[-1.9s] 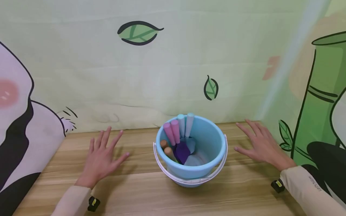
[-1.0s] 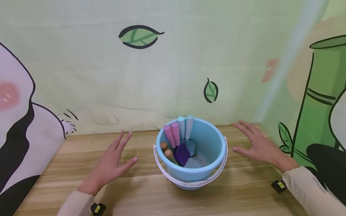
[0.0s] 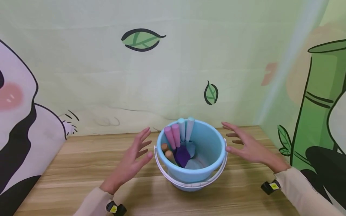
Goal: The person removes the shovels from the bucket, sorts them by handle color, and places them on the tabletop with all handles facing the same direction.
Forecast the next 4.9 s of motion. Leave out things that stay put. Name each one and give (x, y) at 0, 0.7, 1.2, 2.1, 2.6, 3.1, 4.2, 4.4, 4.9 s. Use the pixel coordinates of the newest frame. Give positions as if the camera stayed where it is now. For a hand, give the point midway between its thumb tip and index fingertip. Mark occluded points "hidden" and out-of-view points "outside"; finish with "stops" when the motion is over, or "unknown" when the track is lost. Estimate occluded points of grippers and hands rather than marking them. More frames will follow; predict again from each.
light blue plastic bucket: (191, 155) (191, 155) (191, 155) (191, 155) (189, 154) (182, 153) (158, 154) (153, 155) (139, 156)
left hand: (151, 138) (162, 142) (162, 143) (162, 143) (160, 143) (154, 142) (131, 146) (127, 146) (112, 149)
right hand: (218, 133) (214, 136) (213, 139) (213, 138) (211, 138) (204, 136) (181, 134) (177, 134) (165, 134)

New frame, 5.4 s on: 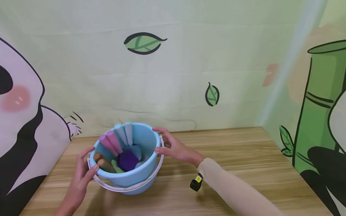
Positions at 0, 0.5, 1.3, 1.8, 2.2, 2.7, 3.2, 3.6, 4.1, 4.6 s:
light blue plastic bucket: (126, 158) (115, 160) (108, 161) stops
left hand: (100, 152) (88, 155) (80, 157) stops
right hand: (153, 136) (143, 137) (137, 138) (137, 138) (136, 132) (133, 126) (120, 115) (106, 115) (92, 125) (84, 134)

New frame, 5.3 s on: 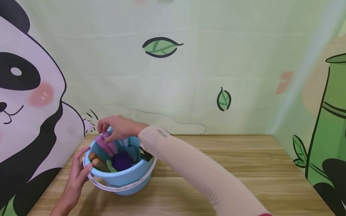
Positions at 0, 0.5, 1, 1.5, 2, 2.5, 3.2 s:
purple shovel with pink handle: (117, 153) (116, 153) (116, 153) (116, 152) (114, 148) (111, 139) (125, 116)
right hand: (106, 136) (108, 136) (109, 135) (111, 133) (110, 127) (109, 117) (126, 92)

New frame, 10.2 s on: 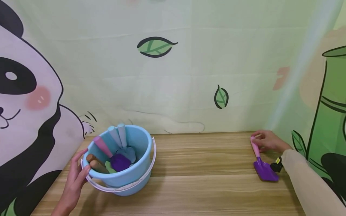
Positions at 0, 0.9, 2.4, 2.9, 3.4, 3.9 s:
right hand: (242, 136) (242, 138) (242, 130) (242, 122) (237, 115) (231, 110)

